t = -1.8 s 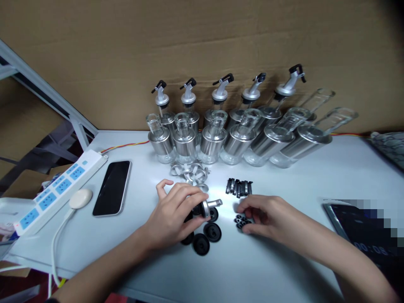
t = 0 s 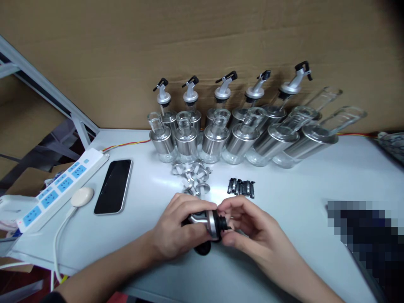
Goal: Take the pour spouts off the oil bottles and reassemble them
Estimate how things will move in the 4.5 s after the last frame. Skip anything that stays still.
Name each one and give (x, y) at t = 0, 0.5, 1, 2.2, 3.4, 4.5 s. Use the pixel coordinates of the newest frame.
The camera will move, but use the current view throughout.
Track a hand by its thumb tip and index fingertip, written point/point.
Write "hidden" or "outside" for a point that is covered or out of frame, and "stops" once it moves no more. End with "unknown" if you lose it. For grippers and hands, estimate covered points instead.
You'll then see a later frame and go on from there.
left hand: (216, 236)/(212, 228) (221, 239)/(217, 211) (226, 240)/(214, 211) (217, 233)/(212, 227) (219, 246)/(212, 213) (211, 231)/(213, 213)
right hand: (214, 233)/(215, 216) (214, 226)/(216, 231) (212, 218)/(221, 236) (216, 237)/(212, 232) (222, 235)/(217, 237) (218, 224)/(216, 219)

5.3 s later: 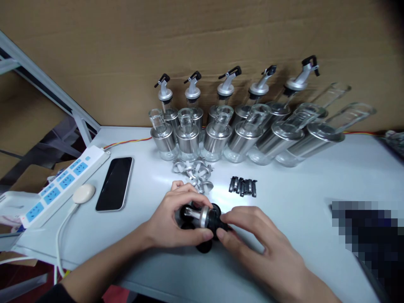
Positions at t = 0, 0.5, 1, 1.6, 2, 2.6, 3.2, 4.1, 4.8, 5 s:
silver spout body: (198, 216) (183, 170) (186, 171) hidden hidden hidden hidden hidden hidden hidden
black rubber stopper: (215, 221) (224, 205) (226, 199) (200, 223) (202, 223) (201, 222) (201, 223) (198, 223) stops
left hand: (217, 234)/(211, 211) (184, 178)/(187, 163) (193, 185)/(192, 164) (190, 183)/(199, 178) (190, 183)/(198, 176) (190, 183)/(199, 177) (190, 183)/(196, 181) (194, 192)/(199, 182) stops
right hand: (224, 228)/(218, 226) (238, 220)/(223, 207) (236, 208)/(223, 200) (218, 231)/(201, 228) (215, 224)/(205, 220) (206, 228)/(199, 229) (220, 214)/(211, 210) (206, 232)/(192, 221) (218, 219)/(207, 210) (217, 220)/(206, 215)

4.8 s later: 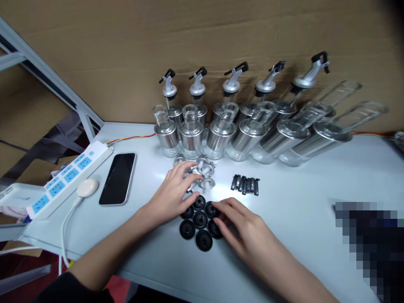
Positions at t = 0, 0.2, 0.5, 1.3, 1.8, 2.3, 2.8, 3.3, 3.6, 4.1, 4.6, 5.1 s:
glass oil bottle with steel sleeve: (282, 114) (282, 114) (282, 114) (282, 114) (282, 114) (282, 114) (282, 114) (314, 85) hidden (286, 154) (270, 185) (260, 196)
silver pour spout with black stopper: (307, 79) (307, 79) (307, 79) (307, 79) (307, 79) (307, 79) (300, 79) (330, 39) hidden hidden hidden hidden
black spout lever: (320, 56) (320, 56) (320, 56) (320, 56) (320, 56) (320, 56) (313, 58) (355, 4) hidden hidden hidden hidden
left hand: (197, 191)/(202, 182) (197, 190)/(202, 182) (198, 188)/(201, 178) (198, 186)/(200, 175) (194, 188)/(190, 160) (197, 181)/(193, 157) (192, 176)/(185, 153) (187, 178)/(181, 157) (247, 188)/(247, 119) (286, 182)/(268, 148) (314, 243)/(296, 199) (286, 253)/(300, 212)
right hand: (220, 216)/(209, 207) (219, 217)/(208, 211) (218, 228)/(210, 209) (211, 249)/(201, 203) (216, 184)/(213, 173) (217, 177)/(210, 169) (317, 64)/(308, 59) (352, 18)/(334, 21) unknown

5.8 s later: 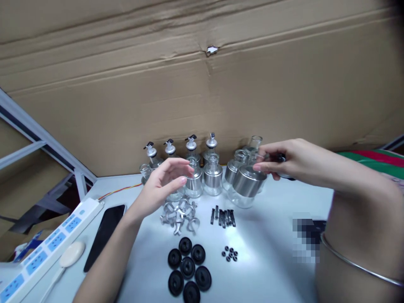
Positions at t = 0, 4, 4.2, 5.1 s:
glass oil bottle with steel sleeve: (247, 180) (239, 177) stops
silver pour spout with black stopper: (281, 164) (216, 239) (213, 226) (198, 228)
left hand: (188, 178)/(190, 166) outside outside (205, 227)/(201, 223)
right hand: (248, 166)/(265, 173) (212, 239)/(212, 225) (212, 227)/(214, 222) (194, 235)/(197, 229)

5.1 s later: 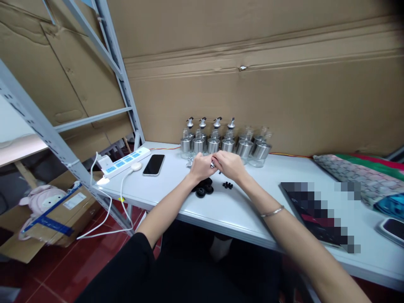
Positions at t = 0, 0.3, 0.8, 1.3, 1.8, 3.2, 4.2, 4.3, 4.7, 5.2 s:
silver pour spout with black stopper: (212, 164) (216, 168) (215, 163) (210, 161) (210, 161) (211, 161) (211, 162) (211, 162) (216, 172) (215, 170)
black spout lever: hidden hidden hidden (237, 169) (235, 167) (235, 174) (231, 173) stops
left hand: (217, 164)/(214, 163) (221, 169)/(217, 168) (216, 163)/(214, 165) (214, 161)/(210, 164) (213, 161)/(209, 164) (213, 162)/(210, 164) (213, 163)/(210, 165) (213, 163)/(211, 165) (217, 175)/(220, 172) (216, 175)/(220, 170)
right hand: (211, 159)/(212, 163) (213, 165)/(216, 165) (230, 149)/(226, 153) (233, 163)/(233, 161) (236, 169)/(237, 168) (234, 173)/(236, 174) (230, 173)/(230, 174) (229, 173)/(229, 174) (226, 172)/(225, 171) (220, 172)/(220, 172)

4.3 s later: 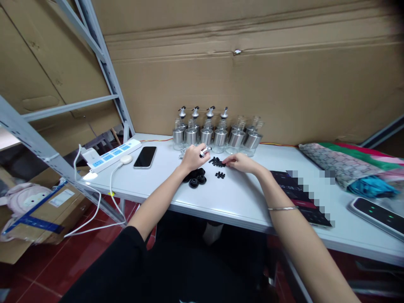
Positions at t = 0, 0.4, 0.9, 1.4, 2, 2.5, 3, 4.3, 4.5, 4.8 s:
silver pour spout with black stopper: (205, 152) (209, 162) (208, 161) (209, 163) (207, 151) (211, 155) stops
small black spout cap: (210, 149) hidden hidden hidden (214, 148) (216, 151) (218, 154) (221, 169) stops
left hand: (206, 154)/(204, 156) (210, 165)/(213, 163) (209, 165)/(213, 160) (209, 167)/(214, 165) (218, 151)/(209, 160) (216, 149)/(214, 163) (219, 158)/(209, 162) (215, 160)/(209, 162) stops
right hand: (222, 164)/(222, 164) (219, 162)/(218, 161) (213, 163)/(213, 163) (223, 162)/(224, 163) (216, 151)/(212, 151) (217, 151)/(214, 154) (214, 150)/(215, 158) (220, 169)/(222, 172) stops

